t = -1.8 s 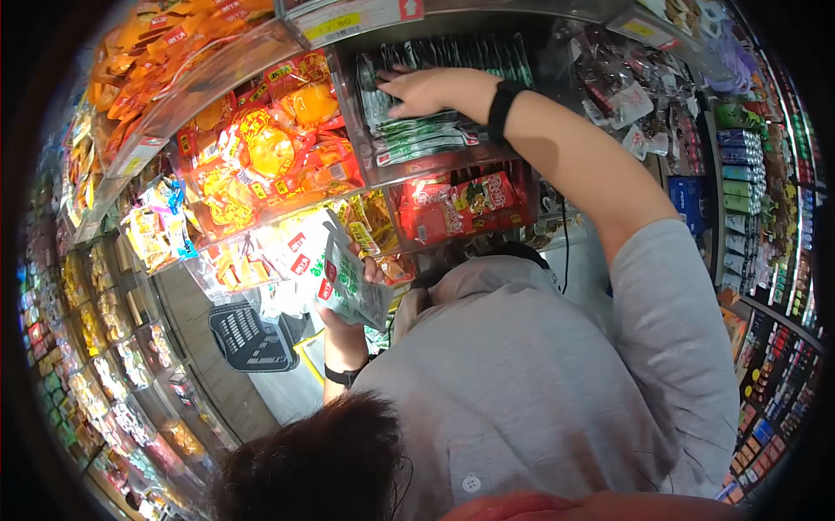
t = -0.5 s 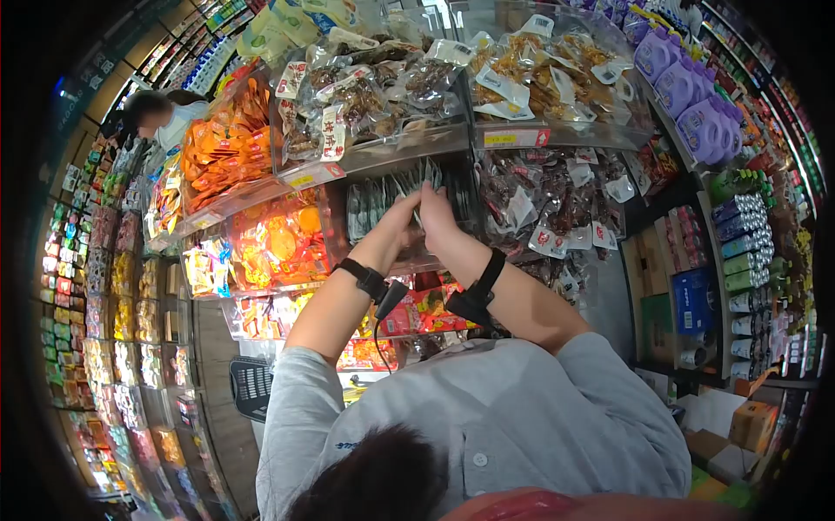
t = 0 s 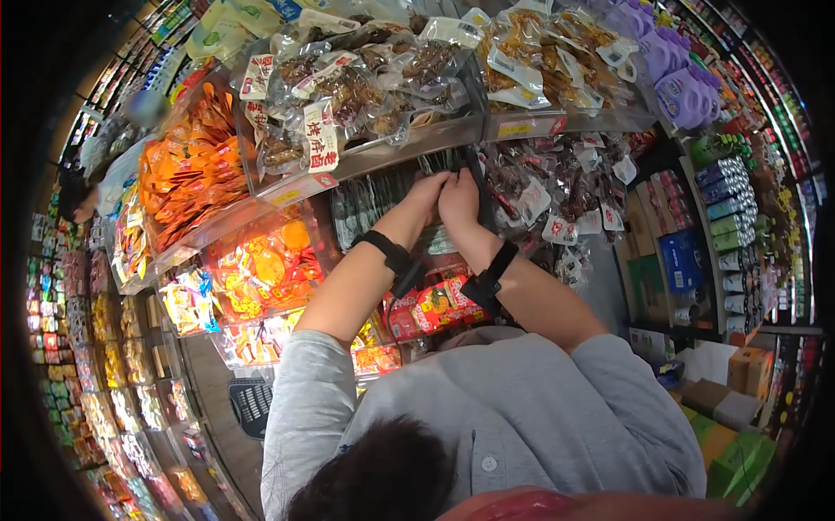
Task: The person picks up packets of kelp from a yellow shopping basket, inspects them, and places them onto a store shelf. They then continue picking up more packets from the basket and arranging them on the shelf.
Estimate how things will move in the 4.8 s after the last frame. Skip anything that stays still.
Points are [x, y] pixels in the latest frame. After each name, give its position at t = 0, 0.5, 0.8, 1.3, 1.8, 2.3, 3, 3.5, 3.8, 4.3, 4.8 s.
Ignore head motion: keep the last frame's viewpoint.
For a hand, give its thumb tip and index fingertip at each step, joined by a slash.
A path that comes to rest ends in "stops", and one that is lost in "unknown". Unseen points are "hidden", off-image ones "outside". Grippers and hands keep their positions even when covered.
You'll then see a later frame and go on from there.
stack of green and white kelp packets: [441, 164] [445, 179] [450, 176] [447, 177] [445, 185] [444, 190] [457, 188] [453, 178] [443, 185] stops
left hand: [449, 174]/[444, 176] [429, 155]/[413, 162] [431, 155]/[414, 160] [429, 155]/[413, 154] [417, 158]/[410, 156] [428, 164]/[421, 149] [460, 204]/[456, 160] [463, 184]/[451, 151] [438, 192]/[416, 167] [438, 210]/[420, 162] [432, 194]/[418, 172]
right hand: [452, 176]/[460, 165] [447, 226]/[457, 193] [451, 231]/[460, 201] [451, 223]/[455, 195] [465, 253]/[460, 239] [536, 320]/[535, 329] [542, 289]/[539, 299] [547, 292]/[546, 300] [545, 290]/[543, 299] stops

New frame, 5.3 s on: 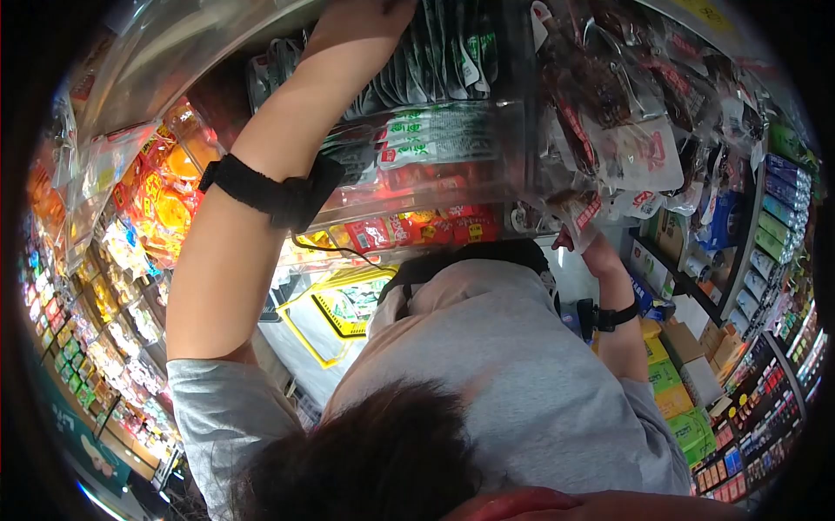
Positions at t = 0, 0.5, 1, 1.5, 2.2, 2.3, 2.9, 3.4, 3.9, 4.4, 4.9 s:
left hand: [412, 8]/outside [377, 12]/[368, 18] outside [387, 7]/outside [389, 17]/[382, 18] [394, 25]/[387, 25] [388, 50]/[387, 42] [410, 32]/[397, 37] [407, 34]/[401, 35] [412, 31]/[403, 28] [416, 134]/[418, 85]
right hand: [567, 228]/[559, 235] [570, 229]/[565, 241] [573, 225]/[567, 237] [570, 229]/[566, 240] [570, 225]/[565, 237] [569, 224]/[564, 236] [570, 224]/[564, 236] [571, 224]/[566, 234] [572, 224]/[569, 235] [569, 227]/[564, 236] [520, 267]/[503, 266]

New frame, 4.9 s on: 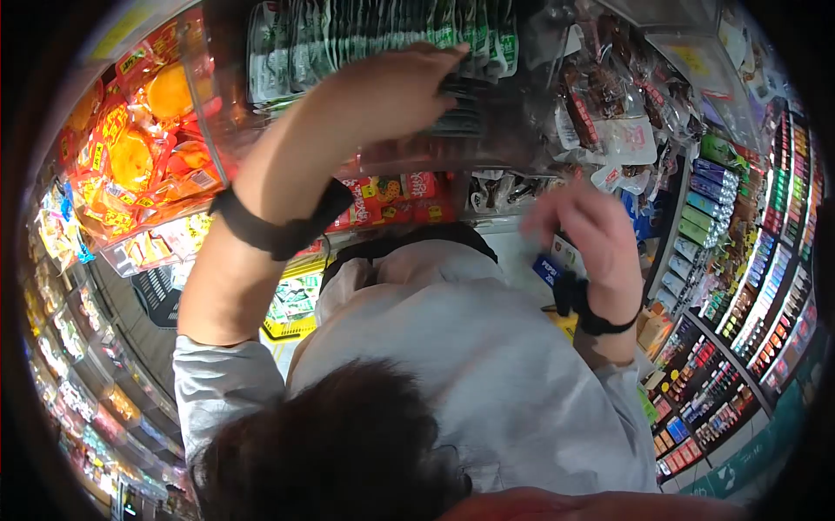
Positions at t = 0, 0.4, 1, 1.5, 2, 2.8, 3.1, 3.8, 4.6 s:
pair of green and white kelp packets: [501, 42] [481, 6] [477, 21] [575, 143] [637, 228] [653, 215] [653, 220] [352, 311] [337, 360]
green and white kelp packet: hidden hidden hidden hidden hidden hidden [433, 25] [278, 305] [290, 353]
left hand: [449, 99]/[454, 59] [419, 113]/[426, 77] [417, 90]/[422, 33] [428, 40]/[429, 25] [435, 1]/[429, 3] [438, 12]/[430, 11] outside [291, 332]/[268, 264] [269, 372]/[247, 306]
right hand: [556, 211]/[538, 212] [451, 48]/[461, 40] [500, 43]/[516, 45] [611, 207]/[611, 210] [649, 272]/[643, 276] [665, 254]/[661, 254] [668, 259]/[663, 259] [446, 311]/[449, 306] [390, 345]/[392, 336]

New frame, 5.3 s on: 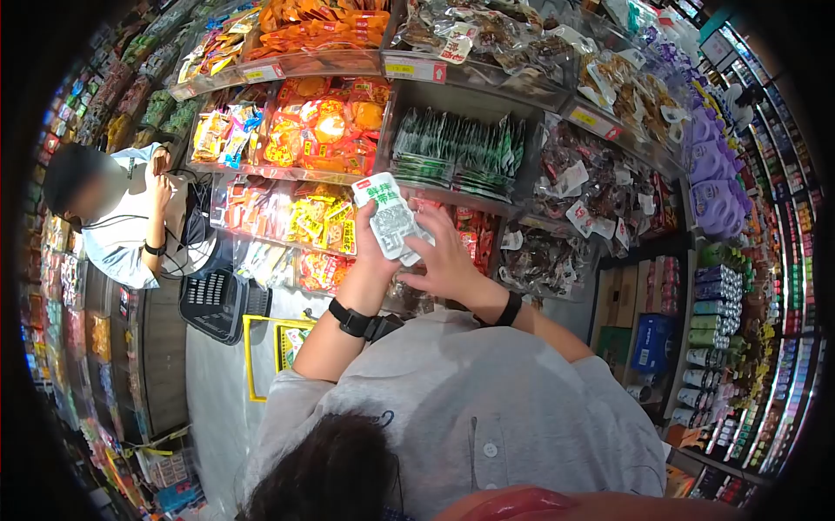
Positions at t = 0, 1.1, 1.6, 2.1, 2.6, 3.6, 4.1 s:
pair of green and white kelp packets: [410, 232] [407, 209] [409, 161] [419, 163] [431, 152] [417, 169] [436, 146]
green and white kelp packet: [388, 215] [398, 204] [404, 164] [413, 166] [424, 155] [413, 172] [426, 152]
left hand: [374, 203]/[409, 193] [398, 215]/[398, 184] [377, 212]/[384, 208] [379, 179]/[384, 172] [427, 177]/[417, 186] [410, 194]/[403, 175] [427, 189]/[404, 191]
right hand: [405, 268]/[411, 239] [413, 225]/[411, 190] [434, 168]/[412, 153] [432, 183]/[427, 154] [439, 171]/[442, 143] [430, 185]/[421, 164] [447, 160]/[447, 141]

